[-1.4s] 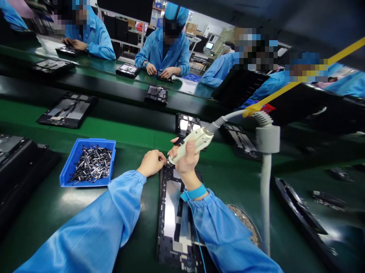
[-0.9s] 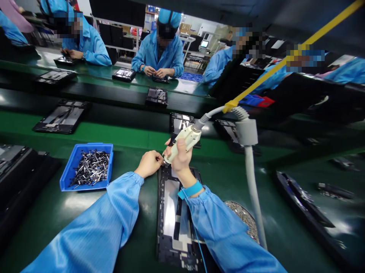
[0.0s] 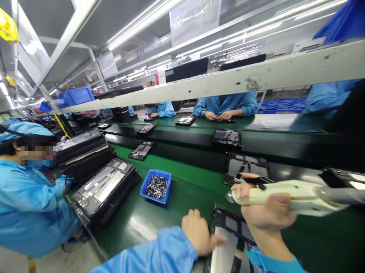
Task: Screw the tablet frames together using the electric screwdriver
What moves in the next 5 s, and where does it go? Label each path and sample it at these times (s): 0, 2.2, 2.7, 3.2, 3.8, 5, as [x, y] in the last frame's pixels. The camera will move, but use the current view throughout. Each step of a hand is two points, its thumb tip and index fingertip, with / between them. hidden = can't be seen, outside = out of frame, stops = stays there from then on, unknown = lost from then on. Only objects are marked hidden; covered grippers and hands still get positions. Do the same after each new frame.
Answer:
cream electric screwdriver: [285, 198] hidden hidden hidden outside hidden
open black tablet frame: [235, 246] [273, 169] stops
open black tablet frame: [104, 186] [247, 249] [247, 272] stops
small metal bracket: hidden hidden hidden hidden [203, 209] outside
left hand: [225, 235]/[209, 223] [223, 255]/[207, 217] unknown

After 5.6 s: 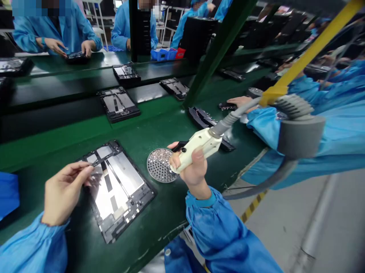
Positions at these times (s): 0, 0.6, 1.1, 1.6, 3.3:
cream electric screwdriver: [197, 149] [191, 149] [91, 134] [43, 136] hidden
open black tablet frame: [118, 189] [118, 189] [118, 189] [118, 189] [83, 163]
small metal bracket: [94, 165] [76, 156] [82, 162] [90, 161] hidden
left hand: [94, 167]/[89, 165] [74, 157]/[69, 160] [83, 160]/[81, 165] [86, 164]/[85, 166] [38, 174]/[30, 162]
right hand: [197, 147]/[173, 147] [190, 153]/[169, 151] [83, 136]/[82, 146] [20, 134]/[40, 144] unknown

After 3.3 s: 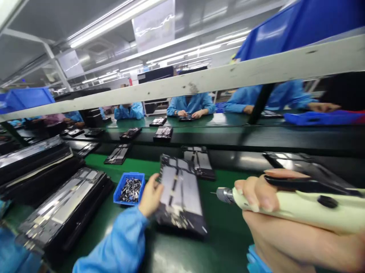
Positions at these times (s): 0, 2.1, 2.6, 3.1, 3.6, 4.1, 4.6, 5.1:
cream electric screwdriver: [302, 208] outside outside [227, 249] [210, 237] outside outside outside
open black tablet frame: [180, 195] [276, 168] stops
small metal bracket: hidden hidden hidden [206, 219] [208, 219] [205, 222] [201, 210] [195, 220]
right hand: outside/[275, 182] outside/[303, 270] outside/[290, 257] [221, 254]/[199, 232] [203, 241]/[194, 234] outside/[258, 240] outside outside

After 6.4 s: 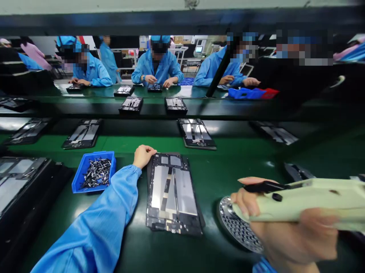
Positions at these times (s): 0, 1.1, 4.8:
cream electric screwdriver: [305, 203] [165, 129] [353, 229]
right hand: [315, 207]/[244, 182] [162, 121]/[155, 130] outside/[290, 202]

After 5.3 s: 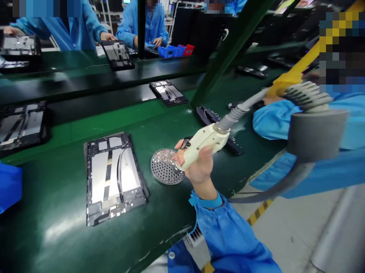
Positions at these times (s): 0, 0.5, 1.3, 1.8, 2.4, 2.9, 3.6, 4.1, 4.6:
cream electric screwdriver: [202, 144] [161, 169] [84, 207] [208, 148] [205, 147] [201, 149] [132, 129] [69, 116] [67, 122]
small metal bracket: hidden outside [76, 171] [122, 167] [112, 171] [113, 170] [95, 145] stops
right hand: [205, 145]/[177, 147] [172, 188]/[132, 168] [62, 242]/[88, 209] [236, 149]/[180, 147] [217, 148]/[176, 149] [209, 151]/[175, 154] [127, 130]/[116, 139] [56, 106]/[63, 121] [51, 115]/[66, 128]

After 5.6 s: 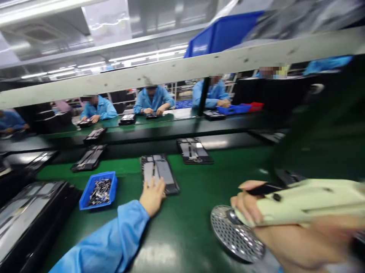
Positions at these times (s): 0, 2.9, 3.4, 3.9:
cream electric screwdriver: [302, 202] [200, 217] [203, 221] [240, 232]
open black tablet frame: [159, 173] [250, 146] stops
left hand: [162, 195]/[165, 184] [112, 184]/[107, 187] [161, 191]/[159, 203] [194, 220]/[193, 229]
right hand: [358, 227]/[255, 196] [207, 225]/[184, 215] [212, 234]/[187, 223] [274, 246]/[204, 217]

